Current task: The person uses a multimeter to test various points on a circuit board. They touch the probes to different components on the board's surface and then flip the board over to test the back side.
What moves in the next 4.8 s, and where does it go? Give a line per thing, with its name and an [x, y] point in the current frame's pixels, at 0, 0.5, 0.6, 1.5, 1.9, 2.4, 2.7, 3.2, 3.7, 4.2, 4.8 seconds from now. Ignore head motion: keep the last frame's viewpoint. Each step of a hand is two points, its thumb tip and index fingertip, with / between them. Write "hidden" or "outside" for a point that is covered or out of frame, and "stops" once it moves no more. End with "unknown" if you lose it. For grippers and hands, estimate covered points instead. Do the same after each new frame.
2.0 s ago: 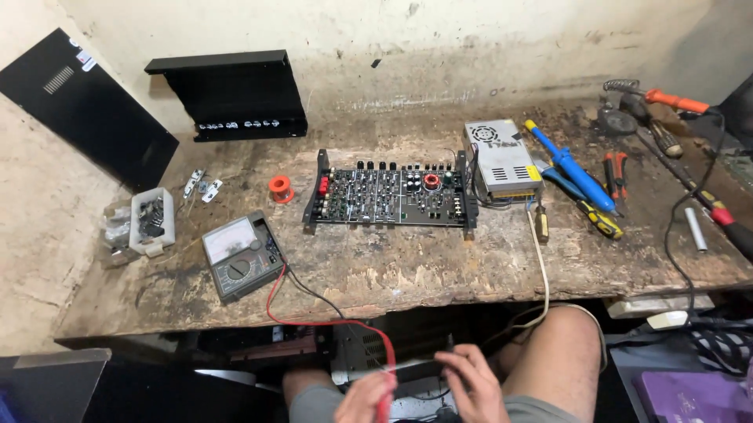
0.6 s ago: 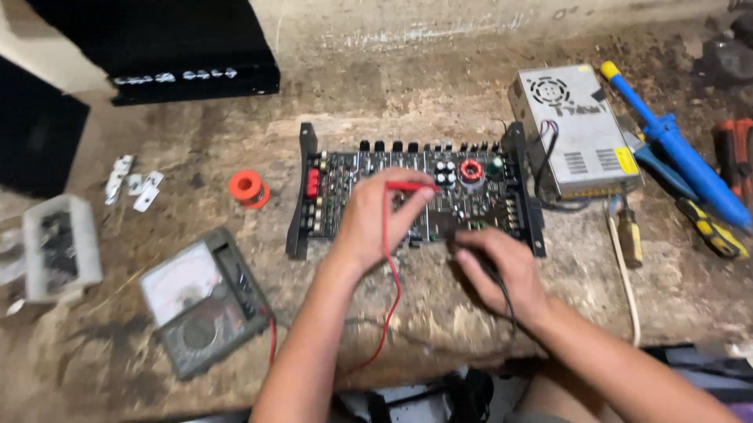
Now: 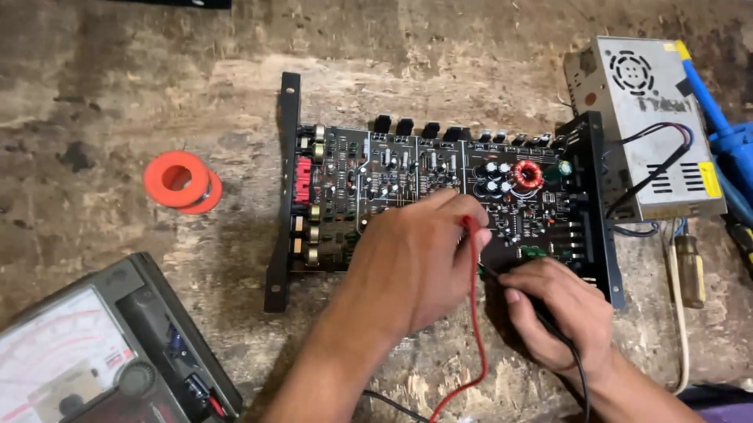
red multimeter probe: [472, 226] [481, 235] [482, 236] [476, 248] [479, 239] [475, 211] [479, 218] [479, 234] [485, 234] [501, 225] [479, 219]
black multimeter probe: [524, 296] [542, 306] [543, 306] [531, 308] [604, 295] [648, 202] [622, 199] [623, 206] [621, 246] [610, 225] [582, 225]
amplifier circuit board: [441, 202] [441, 202] [441, 202] [441, 202] [441, 202] [451, 212] [445, 213] [439, 214] [440, 249] [443, 266] [438, 262]
left hand: [485, 234]/[480, 237] [484, 238]/[480, 254] [483, 241]/[475, 264] [481, 246]/[492, 253] [509, 246]/[502, 242] [506, 212]/[499, 186] [504, 209]/[502, 183] [497, 224]/[496, 197] [508, 220]/[498, 192] [525, 217]/[517, 200] [504, 202]/[498, 202]
right hand: [508, 291]/[503, 286] [519, 284]/[511, 281] [517, 285]/[509, 279] [506, 299]/[501, 290] [638, 333]/[596, 297] [620, 203]/[618, 176] [594, 200]/[595, 175] [594, 202]/[585, 188] [602, 236]/[583, 236] [589, 228]/[577, 209] [554, 226]/[550, 209]

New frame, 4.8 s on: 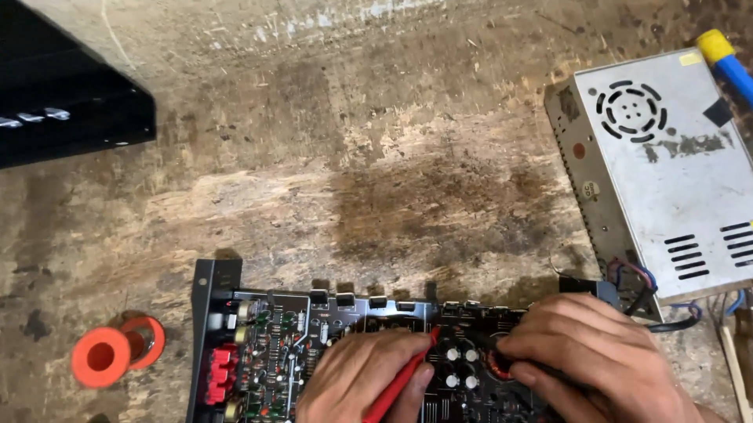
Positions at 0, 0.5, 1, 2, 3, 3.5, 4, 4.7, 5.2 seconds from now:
red multimeter probe: [398, 383] [407, 372] [405, 373] [409, 372] [407, 385] [408, 386] [405, 385] [365, 378] [305, 369]
black multimeter probe: [544, 372] [606, 344] [605, 374] [596, 365] [636, 358] [653, 345] [592, 339] [546, 353] [542, 357]
amplifier circuit board: [406, 370] [408, 366] [403, 366] [398, 369] [401, 378] [399, 378] [402, 390] [404, 410] outside
left hand: [427, 360]/[432, 344] [431, 365]/[430, 334] [428, 373]/[427, 333] [430, 373]/[427, 335] [430, 359]/[440, 340] [434, 360]/[442, 344] [428, 368]/[434, 345] [392, 372]/[395, 361] [342, 365]/[348, 359]
right hand: [507, 372]/[503, 345] [622, 349]/[583, 325] [617, 363]/[588, 367] [589, 356]/[562, 360] [643, 358]/[606, 358] [682, 365]/[631, 334] [604, 349]/[577, 320] [568, 377]/[540, 336] [560, 386]/[517, 336]

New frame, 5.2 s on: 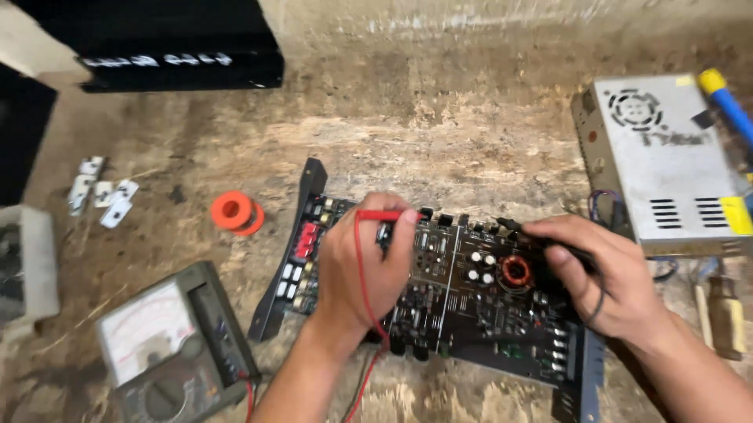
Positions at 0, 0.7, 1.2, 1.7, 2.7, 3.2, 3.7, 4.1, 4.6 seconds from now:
red multimeter probe: [386, 215] [373, 263] [412, 266] [420, 275] [420, 285] [418, 282] [428, 292] [428, 291] [403, 285]
black multimeter probe: [544, 240] [493, 290] [482, 280] [484, 281] [491, 297] [487, 297] [490, 297] [486, 298] [485, 302]
amplifier circuit board: [433, 291] [440, 324] [426, 297] stops
left hand: [412, 213]/[414, 216] [396, 270]/[397, 255] [423, 278]/[427, 275] [429, 283]/[427, 282] [433, 291]/[432, 278] [434, 295]/[436, 288] [441, 305]/[443, 287] [440, 305]/[441, 287] [430, 290]/[424, 283]
right hand: [554, 254]/[528, 230] [465, 300]/[463, 289] [457, 289]/[452, 284] [461, 291]/[454, 283] [467, 305]/[459, 299] [462, 306]/[457, 301] stops

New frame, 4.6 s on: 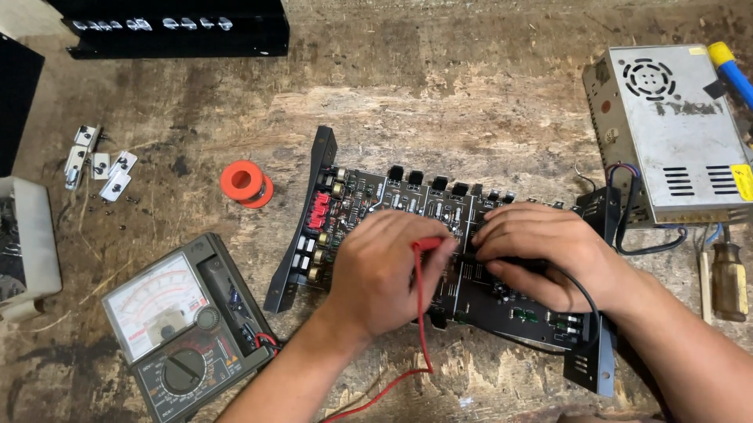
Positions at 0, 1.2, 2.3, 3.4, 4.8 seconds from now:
red multimeter probe: [428, 244] [313, 246] [256, 132] [256, 134] [384, 177]
black multimeter probe: [511, 260] [558, 219] outside hidden [597, 217]
amplifier circuit board: [446, 260] [455, 270] [501, 334] [466, 237] [466, 237]
gray analog multimeter: [188, 329] [188, 329] [188, 329] [172, 340] [208, 300]
left hand: [458, 247]/[448, 243] [334, 231]/[366, 224] [263, 161]/[241, 165] [281, 128]/[288, 165] [411, 166]/[431, 152]
right hand: [489, 269]/[480, 261] [538, 246]/[531, 219] outside [566, 40]/[575, 56] [578, 228]/[561, 210]

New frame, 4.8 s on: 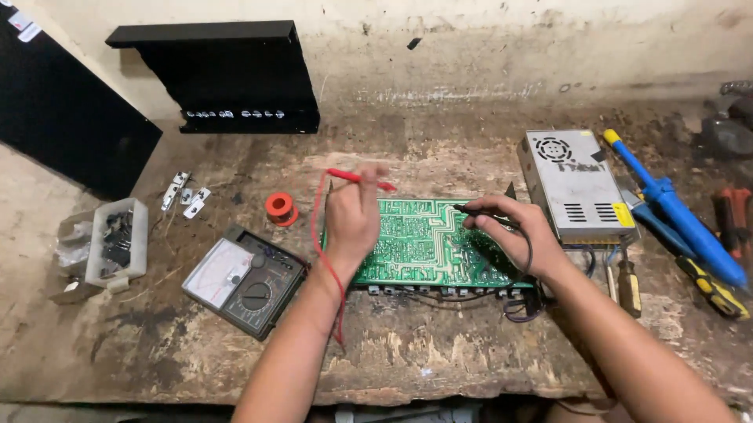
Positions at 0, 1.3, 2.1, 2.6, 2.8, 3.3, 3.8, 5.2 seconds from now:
red multimeter probe: [356, 179] [405, 227] stops
black multimeter probe: [484, 211] [456, 227] [452, 229] [451, 233] [448, 229] [452, 230] stops
left hand: [367, 169]/[384, 171] [411, 228]/[418, 229] stops
right hand: [474, 218]/[464, 208] [450, 230]/[442, 228] [444, 232]/[438, 232] [449, 241]/[438, 232] stops

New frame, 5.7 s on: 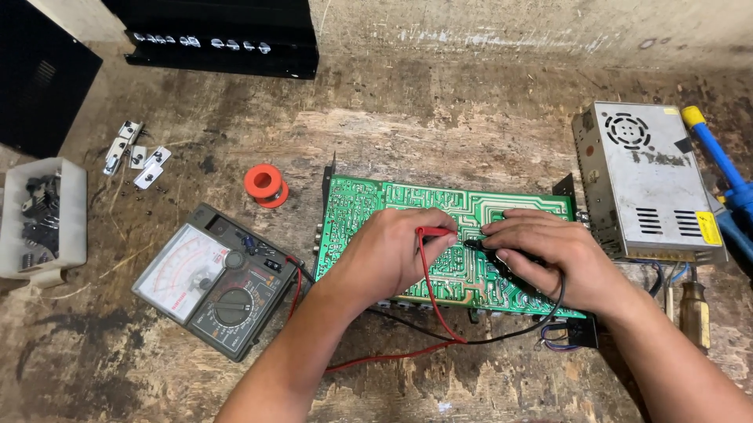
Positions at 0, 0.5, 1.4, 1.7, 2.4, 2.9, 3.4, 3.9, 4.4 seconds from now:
red multimeter probe: [437, 233] [435, 236] [435, 235] [435, 235] [424, 221] [412, 202] stops
black multimeter probe: [504, 250] [502, 251] [503, 249] [502, 249] [505, 246] [498, 221] [464, 213] [466, 207] [468, 200]
left hand: [452, 240]/[453, 232] [452, 243]/[454, 232] [451, 241]/[454, 234] [453, 240]/[455, 232] [445, 222]/[450, 217] [422, 201]/[428, 195] [416, 203]/[422, 196] stops
right hand: [501, 259]/[486, 248] [501, 258]/[486, 247] [500, 255]/[485, 245] [499, 257]/[483, 246] [501, 256]/[487, 242] [501, 231]/[485, 216] [469, 220]/[455, 207] [474, 222]/[463, 203] [478, 213]/[464, 196]

